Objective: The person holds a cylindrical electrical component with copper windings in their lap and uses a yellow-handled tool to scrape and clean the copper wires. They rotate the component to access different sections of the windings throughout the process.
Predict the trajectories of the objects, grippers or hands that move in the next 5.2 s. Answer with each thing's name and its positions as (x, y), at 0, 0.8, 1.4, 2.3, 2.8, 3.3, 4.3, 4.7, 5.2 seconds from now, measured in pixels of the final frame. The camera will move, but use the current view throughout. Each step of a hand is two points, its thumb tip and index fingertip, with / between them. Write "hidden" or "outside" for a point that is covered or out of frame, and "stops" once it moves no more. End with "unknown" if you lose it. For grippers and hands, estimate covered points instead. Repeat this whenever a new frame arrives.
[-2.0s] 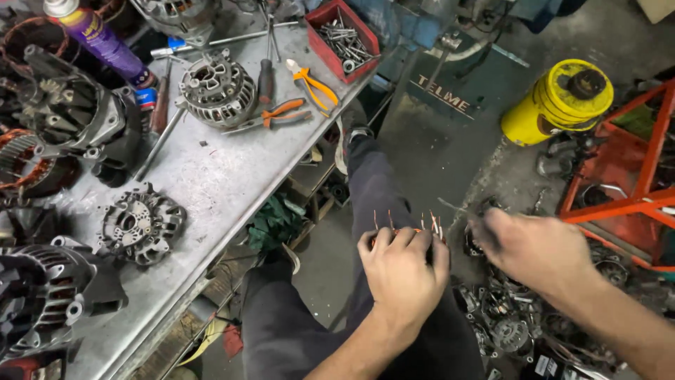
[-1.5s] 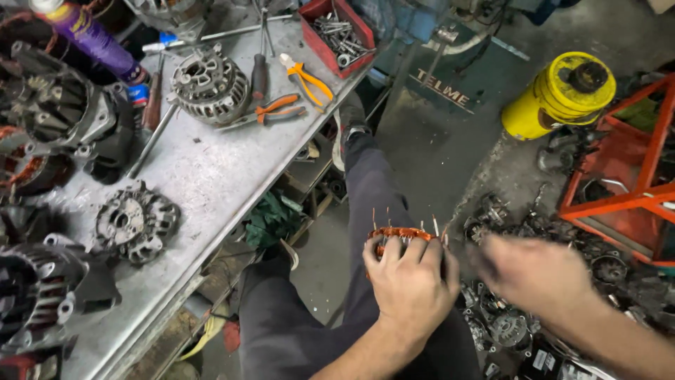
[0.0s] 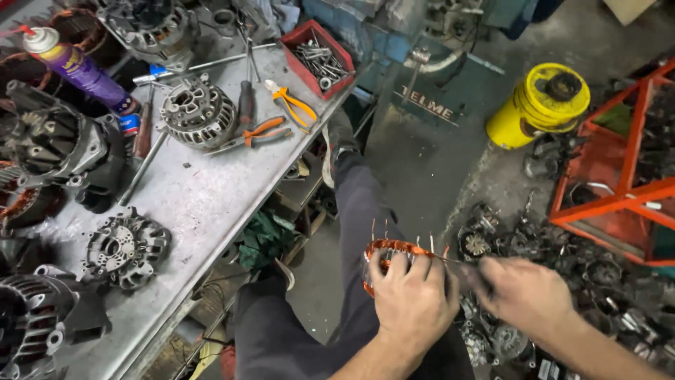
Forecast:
copper-wound stator ring: (401, 269) (403, 269) (404, 272) (398, 266) (387, 259) (383, 261) (381, 271) (371, 291) (382, 289)
yellow-handled knife: (469, 270) (483, 276) (497, 267) (468, 280) (456, 262) (453, 249) (431, 240) (444, 237) (453, 259)
left hand: (453, 275)/(438, 268) (459, 287)/(449, 279) (461, 289)/(451, 286) (440, 280)/(429, 271) (422, 264)/(414, 260) (418, 269)/(408, 258) (381, 252)/(371, 241) (371, 283)/(345, 273) (366, 256)/(363, 252)
right hand: (466, 269)/(502, 273) (482, 267)/(517, 286) (494, 269)/(525, 284) (470, 260)/(500, 280) (449, 270)/(477, 279) (445, 249)/(477, 263) (415, 261)/(426, 255) (440, 246)/(431, 245) (459, 267)/(446, 267)

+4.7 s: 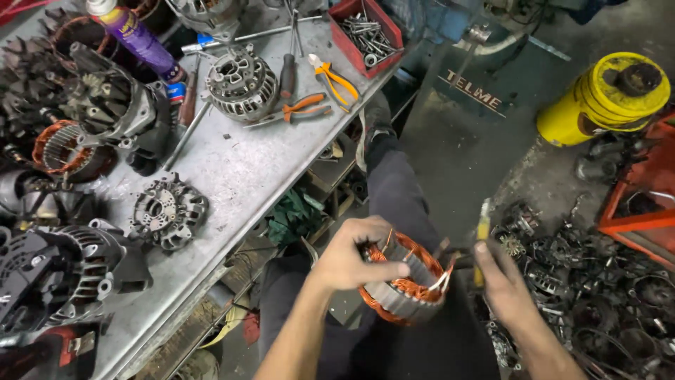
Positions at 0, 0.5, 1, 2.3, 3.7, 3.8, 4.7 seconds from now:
copper-wound stator ring: (403, 280) (413, 279) (417, 288) (420, 291) (420, 294) (422, 296) (426, 300)
yellow-handled knife: (482, 237) (486, 261) (446, 203) (465, 222) (456, 235) (459, 260) (470, 235)
left hand: (404, 272)/(379, 259) (402, 244)/(399, 240) (417, 254)/(415, 245) (413, 253)/(411, 246) (417, 258)/(415, 250) (416, 259)/(416, 249) (424, 263)/(420, 249)
right hand: (477, 246)/(465, 243) (492, 270)/(477, 268) (429, 237)/(446, 232) (464, 232)/(481, 230) (453, 250)/(472, 248) (456, 248)/(475, 247) (456, 264)/(450, 247)

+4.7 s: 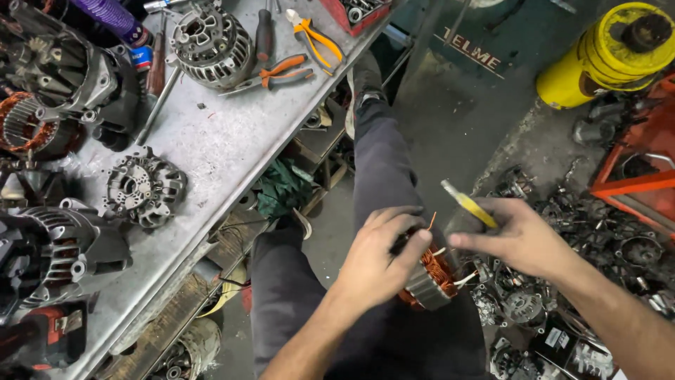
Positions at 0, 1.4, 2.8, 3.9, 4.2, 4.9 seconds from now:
copper-wound stator ring: (425, 274) (415, 265) (427, 260) (433, 220) (434, 216) (441, 221)
yellow-handled knife: (474, 208) (475, 222) (497, 200) (458, 161) (455, 156) (481, 181)
left hand: (424, 237)/(420, 222) (411, 236)/(406, 226) (426, 230)/(418, 220) (437, 199)/(431, 184) (430, 188)/(427, 184) (438, 192)/(437, 188)
right hand: (458, 238)/(452, 220) (460, 244)/(460, 232) (505, 212)/(519, 219) (440, 184)/(434, 172) (436, 177)/(434, 167) (469, 190)/(508, 202)

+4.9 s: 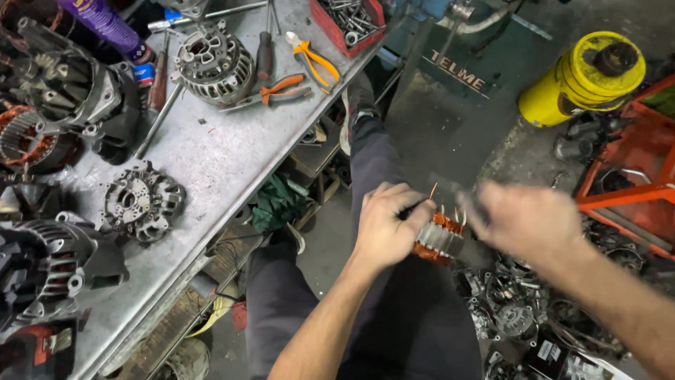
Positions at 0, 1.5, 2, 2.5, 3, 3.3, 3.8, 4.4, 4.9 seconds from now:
copper-wound stator ring: (432, 234) (438, 241) (433, 242) (437, 238) (434, 242) (437, 244) (438, 253) (430, 249) (425, 248)
yellow-handled knife: (469, 196) (474, 215) (509, 216) (500, 251) (524, 245) (511, 257) (482, 236) (466, 228) (476, 174)
left hand: (429, 206)/(428, 203) (450, 224)/(444, 222) (469, 235)/(456, 227) (477, 245)/(465, 243) (483, 261)/(473, 258) (476, 260)/(468, 253) (440, 242)/(438, 236) (426, 233)/(424, 229) (416, 233)/(415, 230)
right hand: (458, 205)/(495, 216) (491, 219)/(524, 214) (497, 226)/(533, 225) (506, 249)/(541, 254) (517, 257)/(548, 264) (502, 256)/(535, 268) (477, 233)/(510, 239) (460, 215)/(501, 226) (471, 206)/(506, 208)

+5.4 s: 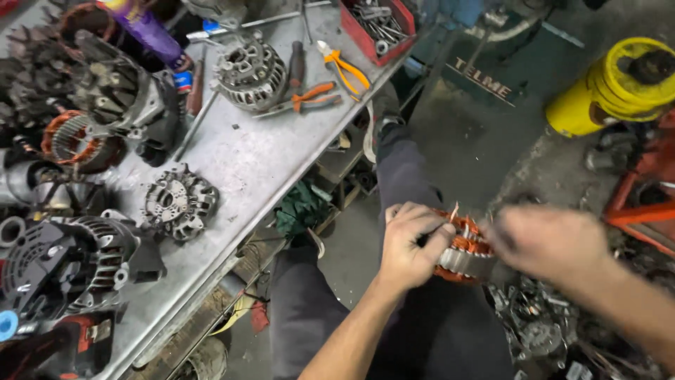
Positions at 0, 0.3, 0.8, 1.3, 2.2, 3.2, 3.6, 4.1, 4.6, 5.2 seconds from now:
copper-wound stator ring: (457, 248) (462, 249) (462, 245) (457, 245) (460, 247) (420, 223) (417, 222) (408, 217) (401, 213) (395, 214)
yellow-handled knife: (490, 226) (504, 206) (498, 226) (492, 226) (497, 210) (475, 200) (456, 197) (467, 172) (478, 202) (493, 202)
left hand: (449, 231)/(448, 229) (455, 233)/(454, 228) (454, 231)/(453, 227) (459, 233)/(456, 228) (457, 235)/(454, 231) (426, 212)/(420, 200) (415, 208)/(413, 199) (423, 207)/(417, 199) (437, 213)/(426, 202) (440, 214)/(427, 210)
right hand: (489, 218)/(526, 224) (491, 215)/(528, 217) (487, 227)/(520, 230) (487, 219)/(526, 224) (495, 228)/(527, 232) (480, 214)/(494, 211) (448, 195)/(472, 202) (458, 193)/(493, 208) (471, 206)/(503, 220) (475, 209)/(515, 226)

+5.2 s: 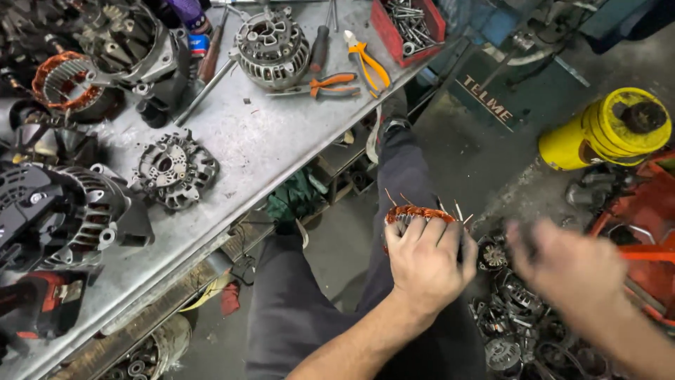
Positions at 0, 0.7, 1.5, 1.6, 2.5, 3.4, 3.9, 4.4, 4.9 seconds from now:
copper-wound stator ring: (423, 230) (426, 233) (433, 240) (433, 242) (440, 288) (449, 274) (462, 268) (471, 268) (474, 274)
yellow-handled knife: (519, 232) (487, 243) (475, 201) (465, 215) (472, 240) (487, 225) (497, 198) (509, 213) (493, 241)
left hand: (471, 238)/(458, 231) (462, 236)/(452, 225) (425, 215)/(424, 211) (425, 220)/(422, 216) (463, 260)/(445, 253) (447, 242)/(450, 226) (458, 226)/(453, 218) (465, 227)/(456, 218) (467, 232)/(462, 225)
right hand: (500, 236)/(538, 260) (487, 230)/(516, 247) (462, 210)/(498, 224) (462, 202)/(498, 215) (468, 254)/(465, 245) (464, 235)/(468, 224) (499, 208)/(491, 205) (504, 222)/(531, 230) (489, 250)/(516, 248)

